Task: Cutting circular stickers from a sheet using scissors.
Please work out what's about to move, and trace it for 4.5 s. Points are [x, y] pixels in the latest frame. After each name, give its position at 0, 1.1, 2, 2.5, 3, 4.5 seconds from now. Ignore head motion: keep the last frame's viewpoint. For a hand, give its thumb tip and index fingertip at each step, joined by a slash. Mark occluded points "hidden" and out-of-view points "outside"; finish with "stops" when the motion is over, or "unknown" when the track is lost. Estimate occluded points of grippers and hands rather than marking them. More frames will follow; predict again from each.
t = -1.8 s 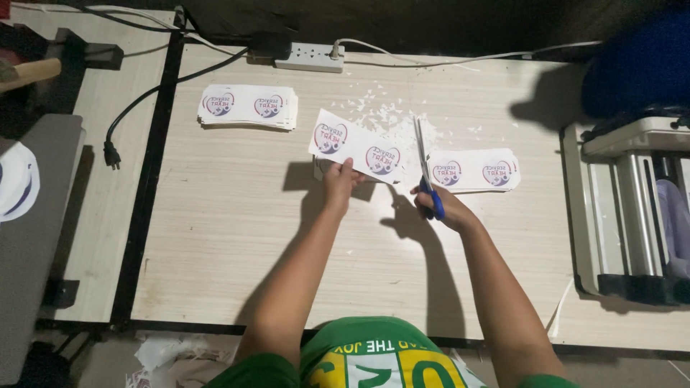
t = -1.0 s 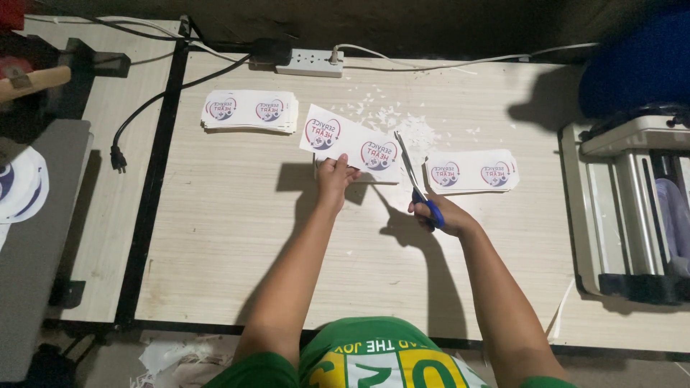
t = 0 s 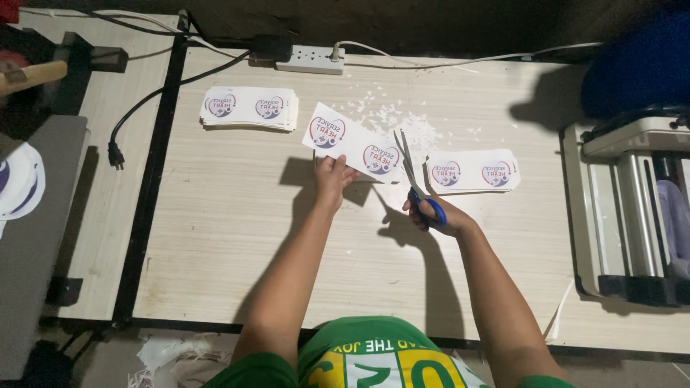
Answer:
blue-handled scissors: [415, 188] [418, 179] [435, 142] [419, 178] [418, 186] [533, 162]
white two-logo sticker sheet: [354, 145] [362, 180] [364, 139] [346, 138] [345, 139] [481, 162]
left hand: [343, 156]/[350, 155] [350, 170]/[345, 182] [371, 170]/[376, 164] [342, 146]/[349, 143] [342, 151]/[343, 147] [440, 169]/[450, 161]
right hand: [425, 203]/[408, 209] [425, 193]/[415, 202] [408, 155]/[414, 154] [426, 195]/[411, 197] [412, 197]/[415, 204] [508, 171]/[516, 171]

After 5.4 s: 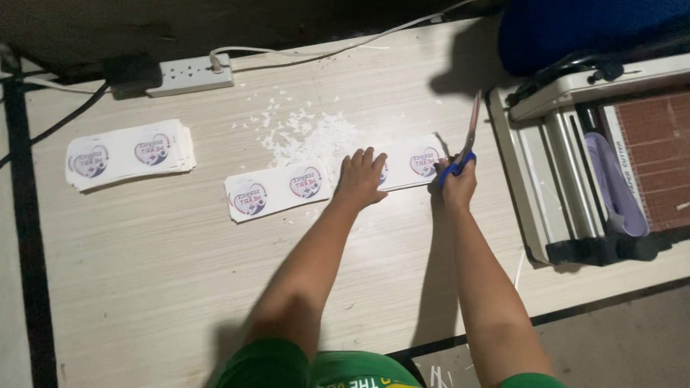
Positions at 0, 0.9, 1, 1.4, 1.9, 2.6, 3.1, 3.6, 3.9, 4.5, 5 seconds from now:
blue-handled scissors: [467, 151] [351, 189] [351, 189] [350, 192] [358, 180] [351, 192] [340, 224] [348, 222] [348, 214] [350, 197] [368, 172]
white two-logo sticker sheet: [278, 191] [288, 193] [285, 195] [280, 182] [290, 198] [276, 196] [255, 188] [259, 188] [289, 204] [302, 223] [295, 187]
left hand: [385, 196]/[384, 154] [289, 203]/[285, 201] [288, 201]/[285, 202] [274, 190]/[279, 189] [290, 212]/[290, 206] [268, 204]/[269, 192] [251, 196]/[255, 183] [255, 194]/[255, 178] [282, 204]/[268, 180] [293, 216]/[286, 189] [308, 224]/[315, 204]
right hand: [443, 160]/[456, 158] [336, 203]/[340, 195] [335, 204]/[340, 196] [331, 208]/[338, 203] [343, 181]/[347, 188] [334, 209]/[340, 207] [348, 248]/[338, 243] [346, 243]/[349, 240] [352, 233]/[347, 233] [344, 219]/[348, 222] [343, 189]/[348, 189]

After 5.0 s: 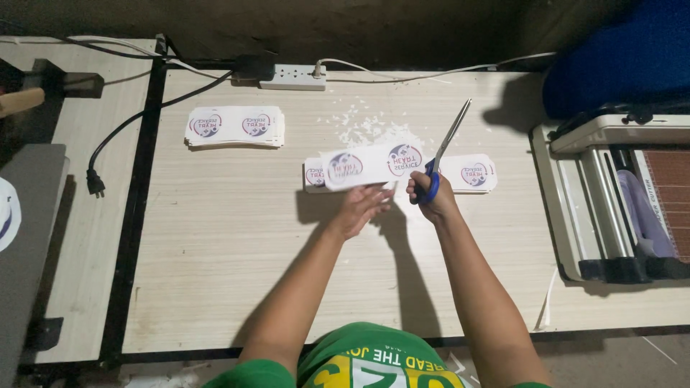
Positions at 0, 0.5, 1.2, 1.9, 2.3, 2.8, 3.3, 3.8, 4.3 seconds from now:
blue-handled scissors: [436, 163] [421, 184] [423, 191] [421, 188] [418, 173] [487, 167] [493, 158] stops
white two-logo sticker sheet: [374, 165] [355, 156] [352, 162] [378, 205] [369, 224] [427, 197] [445, 171] stops
left hand: [382, 194]/[387, 182] [345, 168]/[352, 171] [339, 169]/[345, 170] [363, 201]/[366, 199] [365, 218]/[367, 212] [399, 196]/[399, 185] [439, 177]/[426, 164] [440, 186]/[432, 160] [439, 185]/[431, 159]
right hand: [412, 174]/[415, 176] [430, 199]/[414, 206] [426, 207]/[421, 214] [429, 208]/[424, 211] [407, 199]/[409, 192] [467, 181]/[472, 182] [489, 172]/[494, 167] [485, 179]/[492, 171] [484, 178]/[493, 171]

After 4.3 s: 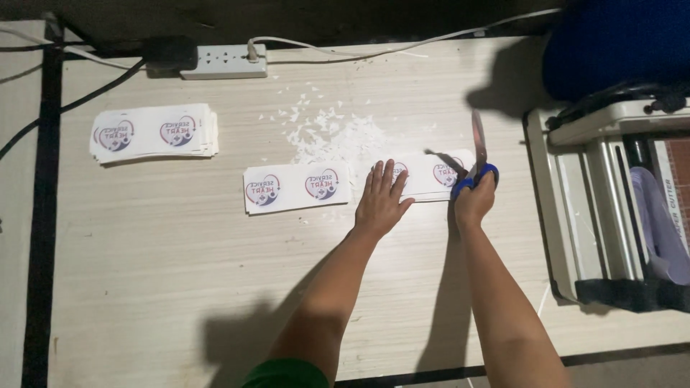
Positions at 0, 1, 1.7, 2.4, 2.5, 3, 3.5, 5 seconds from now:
blue-handled scissors: [480, 164] [474, 161] [408, 163] [380, 179] [398, 180] [392, 182] [399, 177] [361, 182]
white two-logo sticker sheet: [423, 176] [417, 174] [398, 171] [401, 168] [411, 169] [413, 176] stops
left hand: [412, 200]/[402, 169] [318, 206]/[302, 181] [314, 204]/[303, 183] [315, 204]/[304, 186] [315, 204]/[303, 184] [315, 205]/[304, 184] [312, 204]/[306, 186] [290, 201]/[292, 197]
right hand: [469, 183]/[480, 175] [466, 176]/[474, 169] [399, 173]/[410, 159] [390, 181]/[388, 178] [404, 184]/[403, 179] [403, 199]/[407, 189] [397, 198]/[404, 193] [339, 199]/[345, 196]

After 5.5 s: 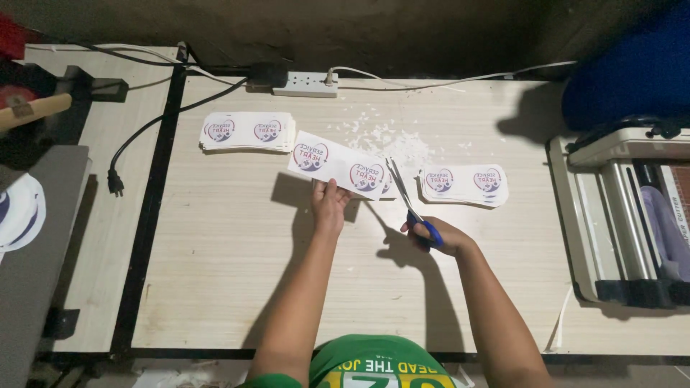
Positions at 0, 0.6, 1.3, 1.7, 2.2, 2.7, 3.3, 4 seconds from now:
blue-handled scissors: [411, 211] [412, 213] [421, 192] [419, 183] [430, 159] [420, 175] [418, 193] [419, 188]
white two-logo sticker sheet: [339, 166] [334, 158] [361, 187] [366, 207] [367, 173] [353, 165] [344, 163] [366, 191]
left hand: [332, 179]/[334, 169] [331, 175]/[333, 173] [347, 186]/[345, 169] [355, 196]/[357, 180] [359, 183]/[366, 178] [347, 172]/[352, 170] [341, 170]/[344, 164] [355, 182]/[353, 175]
right hand: [417, 226]/[404, 231] [411, 225]/[406, 231] [433, 206]/[414, 214] [415, 199]/[413, 204] [408, 169]/[414, 170] [418, 185]/[411, 189] [428, 206]/[418, 216] [430, 201]/[417, 210]

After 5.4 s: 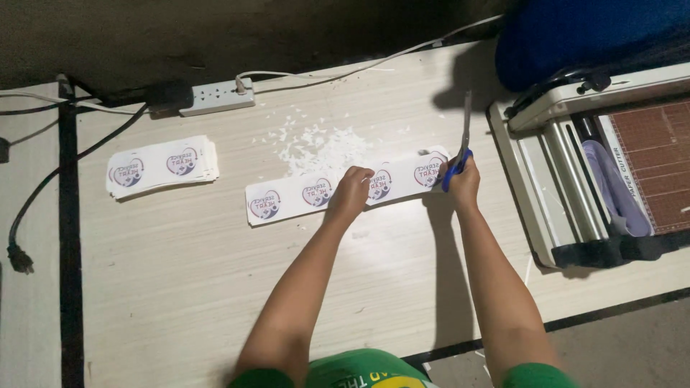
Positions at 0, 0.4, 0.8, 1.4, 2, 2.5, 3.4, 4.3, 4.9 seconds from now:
blue-handled scissors: [463, 151] [444, 152] [431, 153] [356, 182] [362, 178] [365, 178] [358, 221] [360, 194] [364, 176]
white two-logo sticker sheet: [291, 197] [291, 197] [291, 197] [294, 196] [306, 190] [303, 198] [272, 188] [313, 229] [294, 194]
left hand: [370, 180]/[372, 174] [381, 189]/[379, 174] [331, 210]/[323, 183] [298, 209]/[297, 206] [302, 196]/[306, 191] [295, 206]/[301, 202] [276, 204]/[273, 194] [302, 226]/[295, 201] [298, 213]/[301, 198]
right hand: [441, 163]/[449, 165] [448, 168]/[451, 163] [421, 169]/[427, 164] [339, 197]/[345, 196] [346, 179]/[348, 186] [346, 198]/[351, 194] [358, 239]/[360, 239] [352, 214]/[356, 218] [343, 194]/[348, 192]

